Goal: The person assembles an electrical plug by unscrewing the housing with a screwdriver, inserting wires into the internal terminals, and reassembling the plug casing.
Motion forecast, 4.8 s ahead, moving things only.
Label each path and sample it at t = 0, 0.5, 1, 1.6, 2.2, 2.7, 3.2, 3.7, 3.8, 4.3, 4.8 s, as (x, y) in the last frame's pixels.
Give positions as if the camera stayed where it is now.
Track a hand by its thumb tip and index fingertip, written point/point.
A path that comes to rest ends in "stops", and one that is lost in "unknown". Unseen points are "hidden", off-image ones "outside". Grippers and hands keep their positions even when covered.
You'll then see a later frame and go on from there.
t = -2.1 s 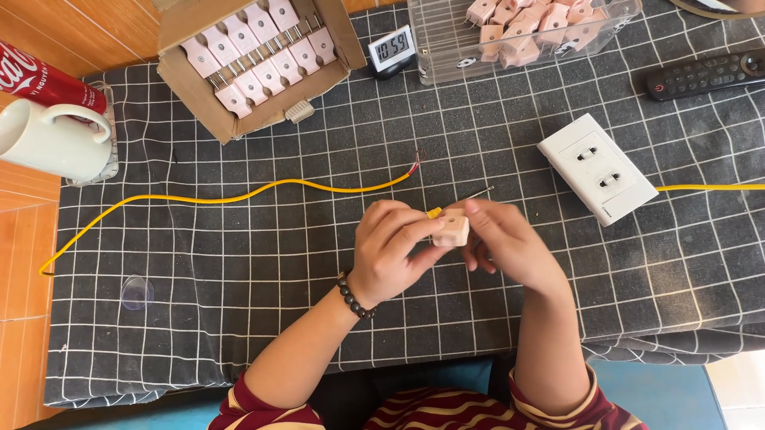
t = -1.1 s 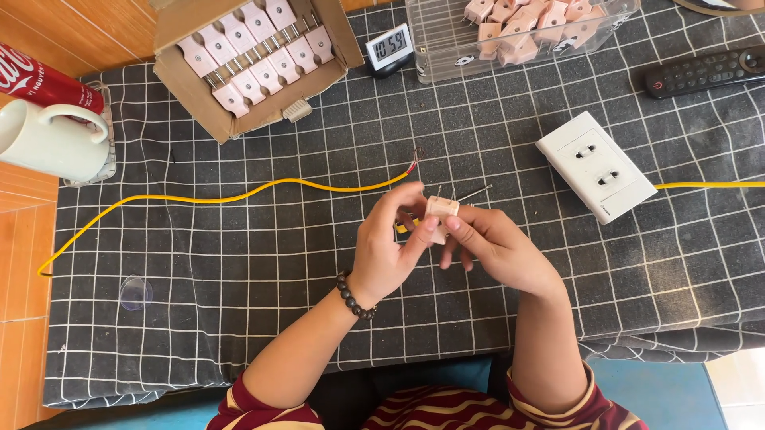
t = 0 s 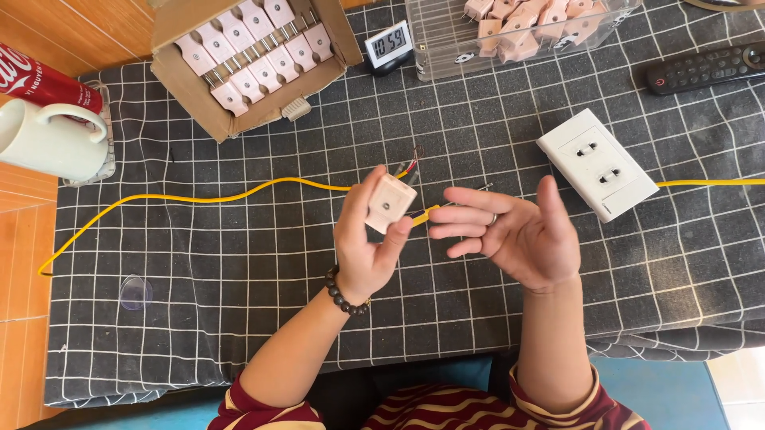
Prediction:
pink electrical plug: (390, 203) (440, 221) (443, 211) (354, 154) hidden hidden outside outside outside (515, 163) (513, 155)
cardboard plug box with blue lid: (253, 61) (253, 61) (253, 61) (253, 61) (253, 61) (253, 61) (253, 61) (255, 32) (267, 27) (458, 201) (454, 187)
white power socket with yellow cord: (598, 165) (598, 165) (598, 165) (598, 165) (598, 165) (598, 165) (598, 165) (664, 150) (673, 151) (665, 155) (665, 155)
left hand: (401, 217)/(378, 167) (449, 234)/(444, 188) (444, 231)/(439, 208) (355, 158)/(349, 140) (282, 34)/(298, 14) (297, 21)/(306, 18) outside (231, 11)/outside (254, 5)/outside (460, 169)/(481, 124) (463, 144)/(487, 125)
right hand: (553, 180)/(444, 197) (456, 225)/(440, 215) (457, 210)/(439, 225) (453, 195)/(443, 223) (453, 200)/(444, 218) (446, 204)/(440, 220) (469, 197)/(460, 195) (582, 169)/(620, 149) (599, 174)/(635, 145) (565, 206)/(549, 176) (569, 165)/(539, 150)

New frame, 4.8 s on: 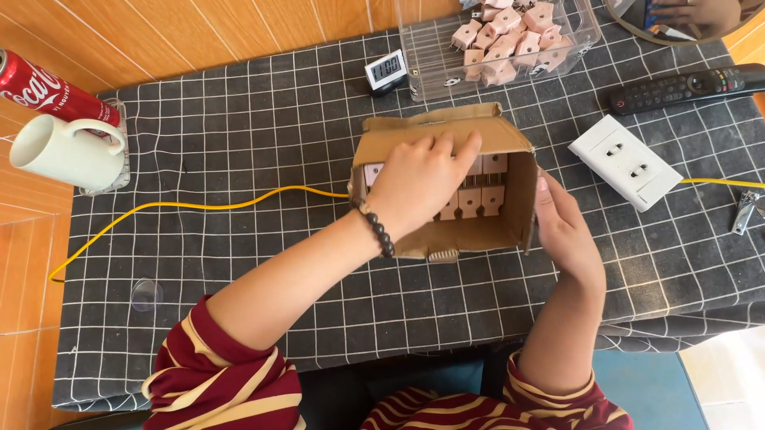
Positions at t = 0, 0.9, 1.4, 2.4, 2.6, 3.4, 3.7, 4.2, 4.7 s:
cardboard plug box with blue lid: (445, 185) (437, 183) (436, 188) (435, 194) (436, 195) (430, 194) (432, 187) (439, 172) (438, 169)
left hand: (452, 153)/(472, 136) (344, 196)/(335, 140) (366, 182)/(343, 122) (358, 216)/(355, 179) (361, 232)/(348, 193) (370, 247)/(362, 234) (416, 254)/(421, 253) (442, 239)/(443, 236) (439, 218)/(445, 214)
right hand: (539, 169)/(516, 158) (499, 201)/(513, 169) (498, 204)/(511, 170) (498, 196)/(503, 183) (517, 204)/(520, 195) (511, 230)/(526, 227) (483, 234)/(481, 228) (462, 232)/(464, 213) (457, 214)/(463, 199)

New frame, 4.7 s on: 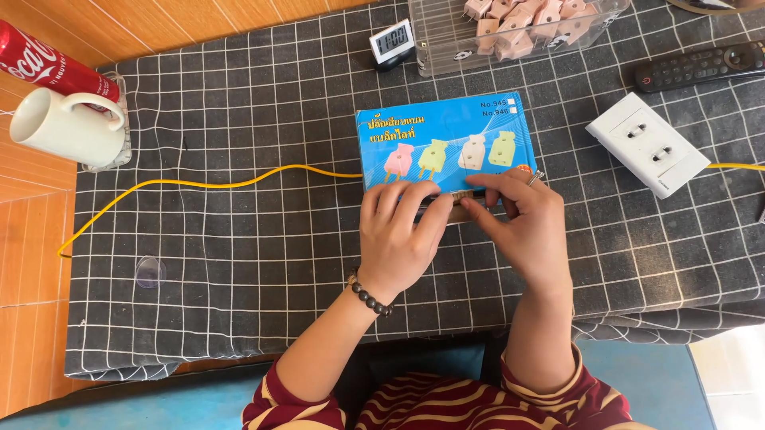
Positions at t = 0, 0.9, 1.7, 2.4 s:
left hand: (445, 203)/(451, 199) (441, 207)/(459, 203) (441, 207)/(456, 207) (408, 216)/(386, 162)
right hand: (465, 199)/(472, 183) (467, 202)/(471, 193) (462, 208)/(468, 197) (481, 215)/(530, 140)

